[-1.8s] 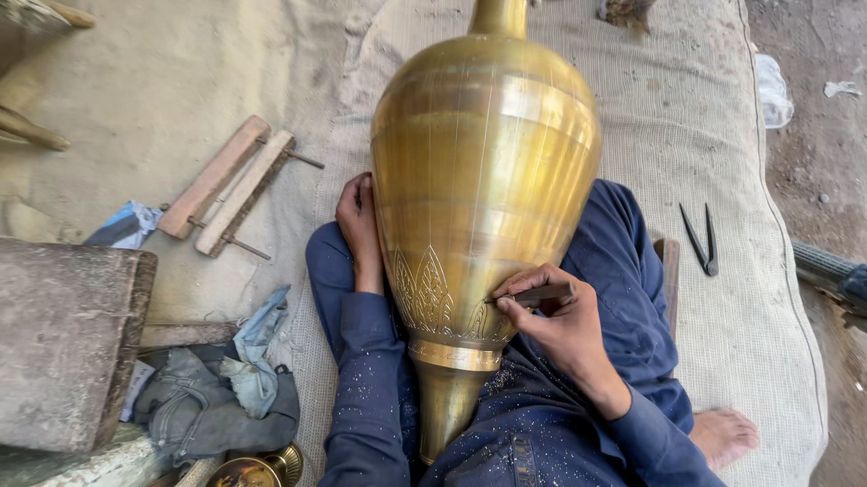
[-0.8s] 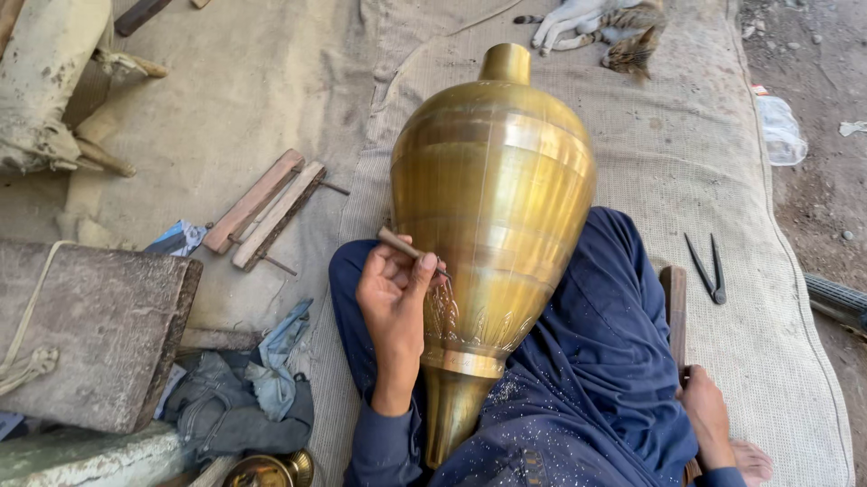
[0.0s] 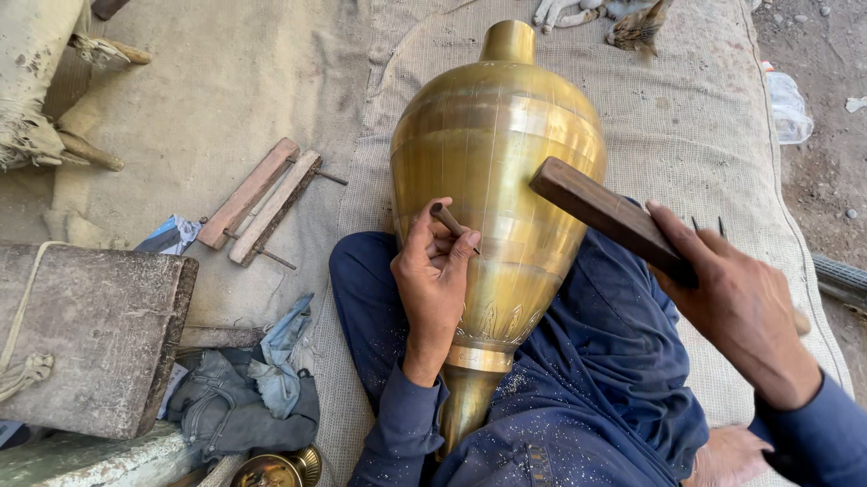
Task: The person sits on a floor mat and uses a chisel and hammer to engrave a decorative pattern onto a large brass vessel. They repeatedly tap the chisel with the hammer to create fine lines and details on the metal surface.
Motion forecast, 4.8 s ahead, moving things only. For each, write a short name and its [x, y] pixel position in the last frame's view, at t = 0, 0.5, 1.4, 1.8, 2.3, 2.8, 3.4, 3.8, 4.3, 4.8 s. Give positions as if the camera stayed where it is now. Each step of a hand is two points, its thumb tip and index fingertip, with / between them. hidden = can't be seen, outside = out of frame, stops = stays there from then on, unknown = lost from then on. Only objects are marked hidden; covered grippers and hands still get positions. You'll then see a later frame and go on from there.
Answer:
small metal chisel: [455, 226] [464, 222] [472, 225] [475, 228] [482, 236] [483, 238] [487, 246] [491, 251] [494, 258] [494, 263]
dark wooden mallet stick: [657, 243] [608, 178] [589, 206] [579, 199] [612, 222] [606, 215] [616, 235] [613, 245] stops
left hand: [475, 234]/[448, 199] [483, 228]/[461, 197] [492, 231]/[467, 198] [495, 237]/[469, 199] [500, 243]/[475, 201] [501, 249]/[475, 207] [506, 255]/[485, 216] [508, 259]/[492, 230] [511, 264]/[498, 238] [511, 270]/[496, 248]
right hand: [656, 272]/[662, 207] [619, 236]/[580, 166] [584, 225]/[544, 163] [581, 237]/[545, 171] [586, 254]/[544, 192] [590, 260]/[560, 194] [597, 275]/[566, 209] [592, 284]/[561, 215] [595, 288]/[567, 222] [594, 292]/[576, 219]

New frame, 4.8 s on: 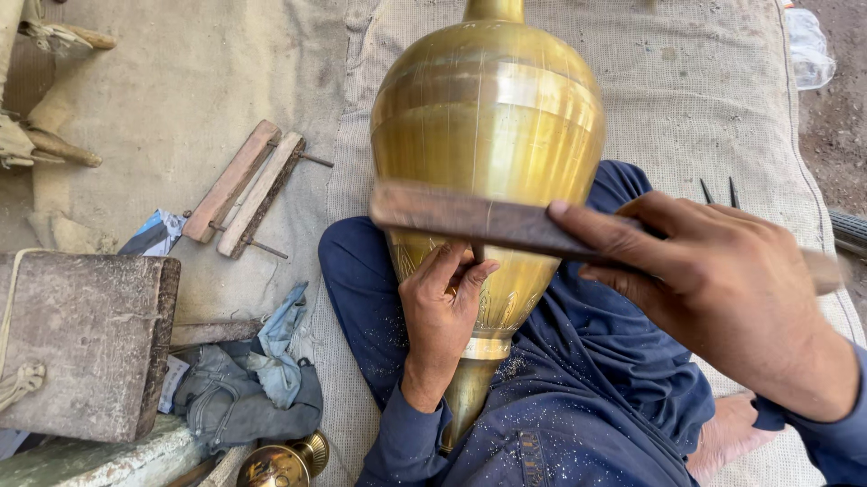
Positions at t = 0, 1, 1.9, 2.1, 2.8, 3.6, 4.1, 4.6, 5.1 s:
small metal chisel: [478, 254] [493, 264] [488, 207] [488, 206] [485, 207] [471, 215] [467, 220] [466, 226] [460, 229]
dark wooden mallet stick: [603, 239] [620, 269] [669, 237] [675, 214] [660, 212] [652, 223] [629, 225] [605, 234] [593, 224]
left hand: [497, 261]/[479, 238] [502, 280]/[495, 239] [489, 226]/[501, 177] [491, 226]/[502, 177] [487, 234]/[495, 180] [478, 238]/[480, 189] [475, 243]/[473, 192] [472, 246]/[469, 200] [467, 253]/[463, 204]
right hand: [582, 287]/[560, 208] [611, 316]/[619, 228] [622, 277]/[655, 204] [632, 265]/[663, 190] [624, 261]/[640, 198] [636, 276]/[650, 190] [611, 265]/[635, 174] [602, 277]/[594, 204] [586, 272]/[584, 190]

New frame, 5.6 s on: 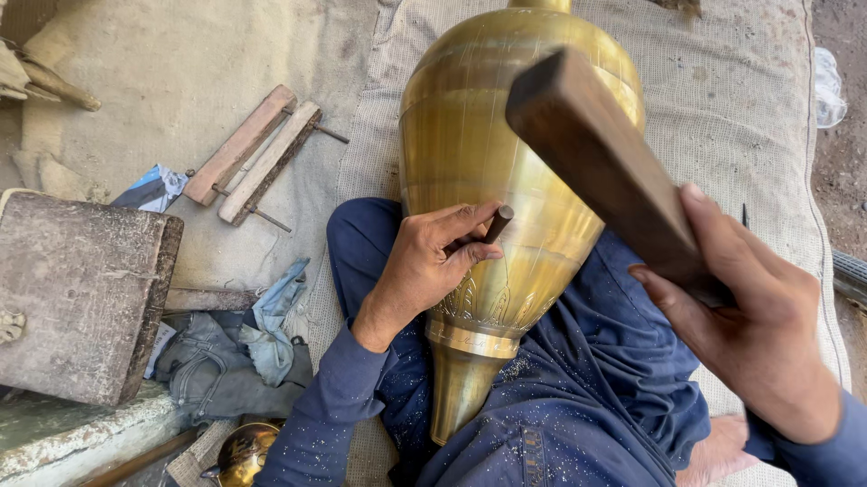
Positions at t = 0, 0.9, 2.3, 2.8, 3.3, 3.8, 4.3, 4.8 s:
small metal chisel: [493, 231] [482, 237] [473, 215] [488, 214] [492, 218] [493, 222] [496, 223] [501, 233]
dark wooden mallet stick: [657, 221] [613, 229] [649, 199] [640, 192] [653, 205] [645, 201] [616, 201] [645, 227]
left hand: [502, 252]/[504, 197] [491, 262]/[485, 215] [492, 223]/[466, 187] [506, 223]/[482, 179] [512, 228]/[488, 184] [513, 235]/[489, 189] [515, 237]/[495, 194] [518, 243]/[496, 199]
right hand: [627, 290]/[633, 205] [607, 295]/[599, 205] [634, 234]/[632, 163] [620, 222]/[588, 138] [621, 234]/[584, 164] [614, 234]/[579, 161] [615, 254]/[587, 174] [613, 268]/[585, 197]

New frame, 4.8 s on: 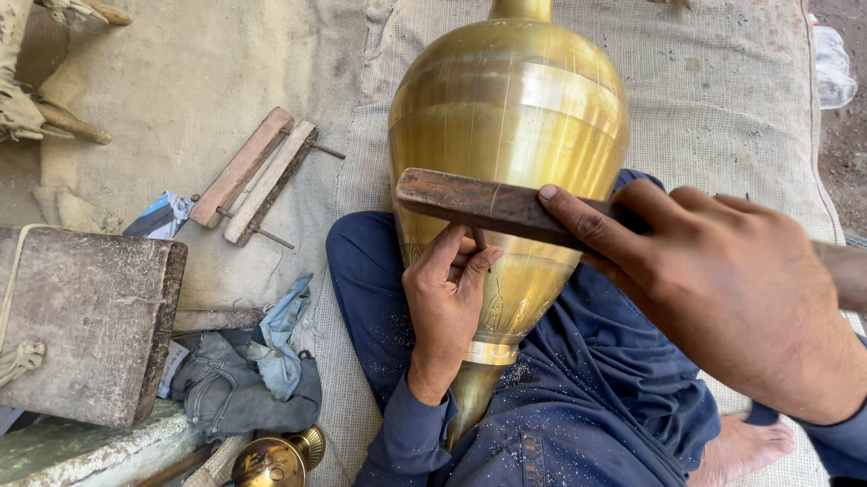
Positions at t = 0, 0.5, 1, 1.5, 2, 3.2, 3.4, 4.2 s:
small metal chisel: [481, 242] [482, 246] [482, 245] [487, 256] [491, 266] [445, 235] [489, 223] [508, 225]
dark wooden mallet stick: [616, 230] [619, 225] [590, 214] [597, 244] [630, 263] [653, 307] [642, 314] [677, 241]
left hand: [499, 250]/[474, 209] [500, 255]/[470, 208] [503, 259]/[480, 217] [504, 266]/[484, 235] [508, 272]/[492, 252] [464, 248]/[444, 212] [500, 240]/[493, 196] [510, 247]/[521, 197]
right hand: [588, 272]/[555, 203] [598, 272]/[562, 199] [586, 276]/[556, 193] [600, 295]/[575, 216] [609, 309]/[579, 234] [628, 335]/[656, 255] [613, 328]/[653, 259] [649, 265]/[680, 195]

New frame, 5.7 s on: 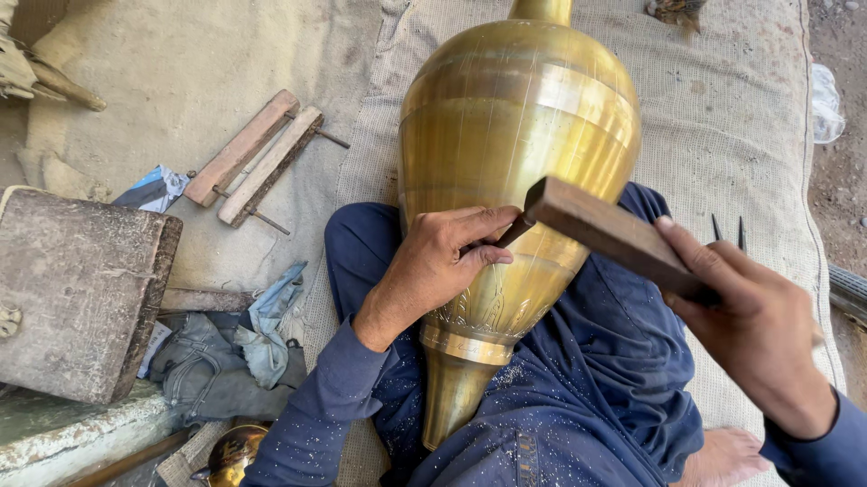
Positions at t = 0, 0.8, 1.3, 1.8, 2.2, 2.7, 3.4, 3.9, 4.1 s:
small metal chisel: [511, 235] [501, 242] [496, 244] [491, 247] [482, 252] [474, 257] [414, 255] [387, 256] [386, 259]
dark wooden mallet stick: [664, 260] [653, 257] [677, 259] [686, 249] [706, 237] [684, 252] [662, 282] [696, 314] [694, 310]
left hand: [513, 257]/[518, 209] [501, 263]/[507, 216] [502, 264]/[505, 219] [494, 268]/[496, 223] [489, 273]/[489, 225] [485, 274]/[478, 229] [436, 266]/[414, 237] [400, 264]/[379, 245] [399, 264]/[378, 246]
right hand: [660, 299]/[676, 222] [662, 301]/[665, 222] [651, 293]/[667, 218] [638, 289]/[654, 210] [669, 294]/[679, 205] [659, 317]/[643, 224] [666, 322]/[669, 240] [666, 322]/[687, 325] [669, 315]/[683, 328]

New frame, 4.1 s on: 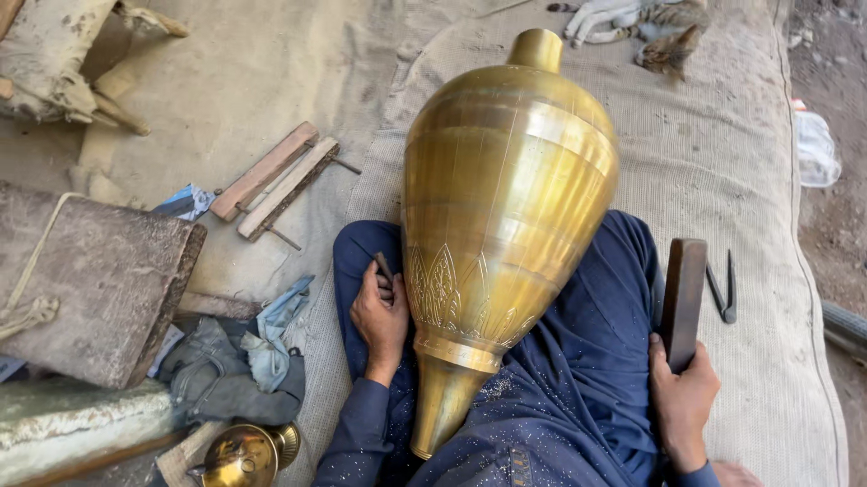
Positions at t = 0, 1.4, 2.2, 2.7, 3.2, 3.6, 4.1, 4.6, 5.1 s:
small metal chisel: [385, 269] [384, 273] [425, 276] [445, 271] [467, 265] [499, 280] [486, 269] [458, 262] [431, 256]
dark wooden mallet stick: [680, 331] [682, 336] [641, 294] [553, 278] [633, 288] [661, 350] [679, 312] [575, 277] [604, 227]
left hand: [396, 275]/[378, 257] [395, 280]/[377, 262] [446, 279]/[421, 256] [449, 280]/[427, 271] [476, 283]/[479, 240] [487, 290]/[525, 266] [488, 288]/[504, 253] [458, 280]/[448, 267] [451, 266]/[430, 232]
right hand: [655, 336]/[671, 350] [656, 340]/[675, 355] [628, 323]/[618, 255] [581, 305]/[488, 248] [640, 330]/[633, 243] [622, 367]/[672, 306] [631, 327]/[661, 269] [613, 312]/[545, 253] [646, 254]/[582, 207]

